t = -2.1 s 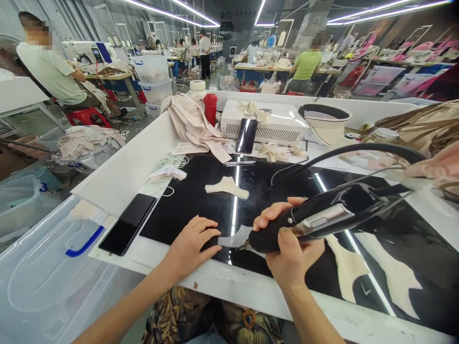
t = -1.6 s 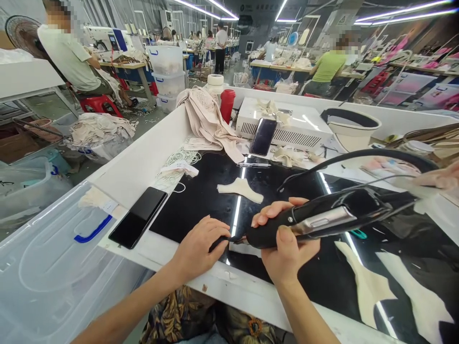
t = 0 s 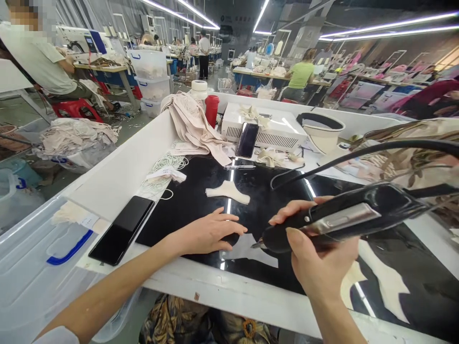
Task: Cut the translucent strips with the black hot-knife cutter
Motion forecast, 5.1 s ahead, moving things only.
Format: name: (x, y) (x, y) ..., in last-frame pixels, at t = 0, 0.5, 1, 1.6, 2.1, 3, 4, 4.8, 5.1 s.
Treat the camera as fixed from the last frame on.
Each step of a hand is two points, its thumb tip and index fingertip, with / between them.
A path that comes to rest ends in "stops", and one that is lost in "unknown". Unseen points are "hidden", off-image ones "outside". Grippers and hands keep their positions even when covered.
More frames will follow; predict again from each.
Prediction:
black hot-knife cutter: (341, 218) (325, 214) (314, 212) (314, 221) (311, 229) (353, 221) (324, 215) (326, 227) (327, 241)
translucent fabric strip: (247, 248) (249, 250) (246, 249) (243, 252) (237, 255) (243, 239) (237, 238) (237, 244) (239, 245)
left hand: (231, 249)/(247, 238) (233, 262)/(251, 240) (234, 267)/(249, 238) (234, 271)/(250, 238) (234, 274)/(249, 240) (222, 226)/(223, 229) (239, 269)/(250, 237) stops
right hand: (282, 225)/(315, 203) (281, 218)/(306, 197) (274, 216)/(296, 196) (273, 224)/(294, 203) (267, 234)/(288, 208) (307, 220)/(333, 202) (282, 213)/(309, 199) (282, 227)/(305, 209) (283, 239)/(305, 219)

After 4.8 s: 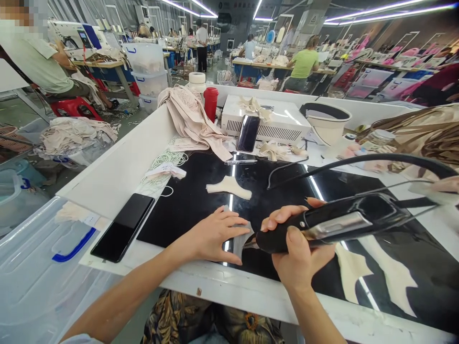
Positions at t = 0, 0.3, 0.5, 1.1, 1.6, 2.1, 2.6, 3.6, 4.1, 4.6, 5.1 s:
black hot-knife cutter: (331, 222) (333, 236) (337, 235) (369, 217) (343, 228) (343, 223) (340, 231) (331, 238) (385, 235) (367, 233) (394, 234)
translucent fabric strip: (239, 240) (240, 240) (241, 239) (254, 240) (252, 238) (252, 239) (252, 239) (250, 239) (259, 246) stops
left hand: (241, 268)/(254, 233) (241, 266)/(254, 234) (241, 266)/(252, 233) (242, 257)/(248, 251) (240, 260)/(250, 253) (240, 254)/(253, 248) (239, 260)/(254, 251) (240, 264)/(255, 251) (251, 274)/(263, 254) stops
right hand: (285, 222)/(309, 203) (285, 235)/(309, 213) (286, 234)/(310, 213) (320, 214)/(352, 200) (296, 228)/(324, 208) (303, 222)/(330, 205) (294, 234)/(321, 211) (283, 239)/(307, 217) (336, 228)/(369, 212) (324, 227)/(357, 214) (348, 225)/(388, 214)

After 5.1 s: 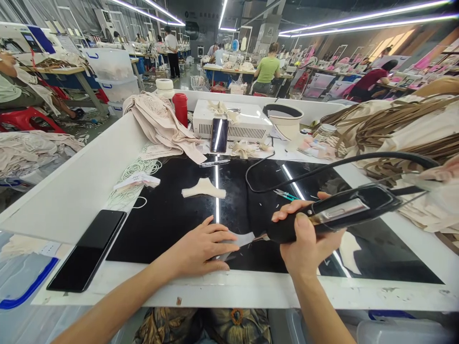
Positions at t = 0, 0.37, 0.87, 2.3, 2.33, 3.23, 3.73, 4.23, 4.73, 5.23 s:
black hot-knife cutter: (334, 211) (323, 210) (321, 200) stops
translucent fabric strip: (235, 242) (236, 241) (227, 247) (204, 187) (204, 187) (209, 189) hidden hidden hidden hidden
translucent fabric strip: hidden hidden hidden hidden hidden hidden hidden hidden (314, 246) (382, 218)
left hand: (229, 270)/(240, 252) (228, 269)/(241, 251) (221, 241)/(222, 239) (197, 186)/(199, 187) (197, 186)/(199, 188) (205, 188)/(206, 191) (262, 245)/(260, 249) (292, 261)/(290, 262) (298, 265)/(301, 257) (298, 266)/(302, 256)
right hand: (295, 210)/(322, 195) (288, 209)/(313, 194) (269, 241)/(272, 218) (211, 182)/(208, 186) (211, 183)/(209, 187) (254, 246)/(247, 243) (324, 262)/(315, 254) (315, 256)/(305, 257) (325, 248)/(320, 254) (400, 218)/(384, 219)

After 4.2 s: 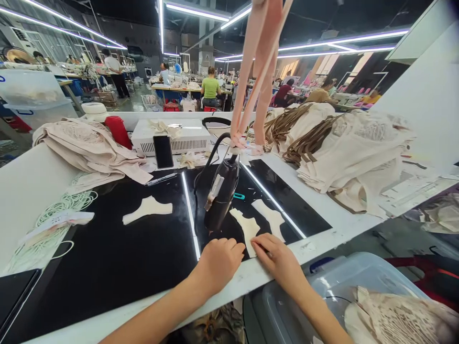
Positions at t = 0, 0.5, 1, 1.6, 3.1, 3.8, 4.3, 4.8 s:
translucent fabric strip: hidden (251, 234) (276, 197) (215, 262) (160, 256) stops
translucent fabric strip: hidden hidden hidden hidden hidden (260, 207) (261, 207) (282, 208)
left hand: (239, 254)/(239, 256) (244, 256)/(246, 248) (245, 257)/(248, 247) (220, 247)/(223, 257) (155, 236)/(161, 237) (155, 239)/(156, 235) stops
right hand: (254, 243)/(249, 246) (257, 233)/(257, 239) (284, 195)/(279, 198) (232, 248)/(226, 261) (209, 253)/(207, 254) (260, 214)/(262, 213) (258, 215)/(262, 212) (279, 205)/(280, 204)

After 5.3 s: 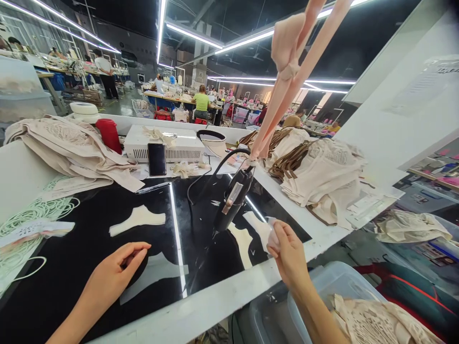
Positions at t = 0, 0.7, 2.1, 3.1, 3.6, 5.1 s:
translucent fabric strip: (273, 235) (166, 282) (167, 278) (170, 270) (170, 270) (150, 316)
left hand: (146, 251)/(146, 248) (165, 278)/(161, 288) (142, 272)/(131, 289) (140, 273)/(135, 282) (140, 273)/(136, 279) (127, 326)/(125, 331)
right hand: (273, 222)/(269, 226) (170, 277)/(169, 289) (194, 275)/(204, 288) (197, 269)/(201, 275) (199, 272)/(202, 275) (161, 298)/(156, 318)

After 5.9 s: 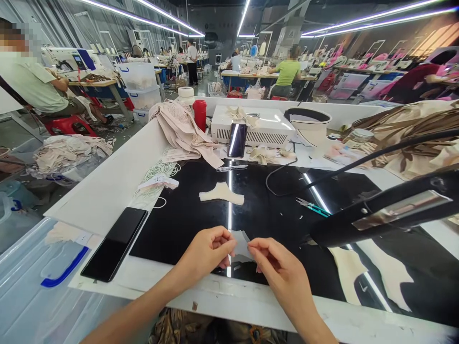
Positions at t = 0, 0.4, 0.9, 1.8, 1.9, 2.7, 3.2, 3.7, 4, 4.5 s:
black hot-knife cutter: (391, 209) (391, 209) (391, 209) (391, 209) (391, 209) (391, 209) (391, 209) (391, 209) (389, 212) (312, 199)
translucent fabric strip: (240, 240) (236, 244) (236, 245) (233, 243) (234, 241) (236, 238) (236, 237) (244, 248) stops
translucent fabric strip: (241, 248) (237, 242) (236, 244) (234, 242) (236, 240) (237, 237) (237, 236) (244, 247) stops
left hand: (239, 241)/(235, 248) (229, 239)/(225, 244) (227, 240)/(225, 246) (228, 239)/(230, 243) (233, 242)/(236, 245) (237, 247)/(243, 243) (237, 247)/(242, 243) (241, 252)/(244, 244) stops
right hand: (250, 248)/(248, 252) (247, 246)/(238, 241) (246, 245)/(240, 242) (245, 243)/(240, 243) (245, 244)/(240, 243) (246, 244)/(239, 242) (245, 243)/(239, 242) (342, 253)/(421, 246) (359, 211)/(369, 192) (279, 205)/(293, 189)

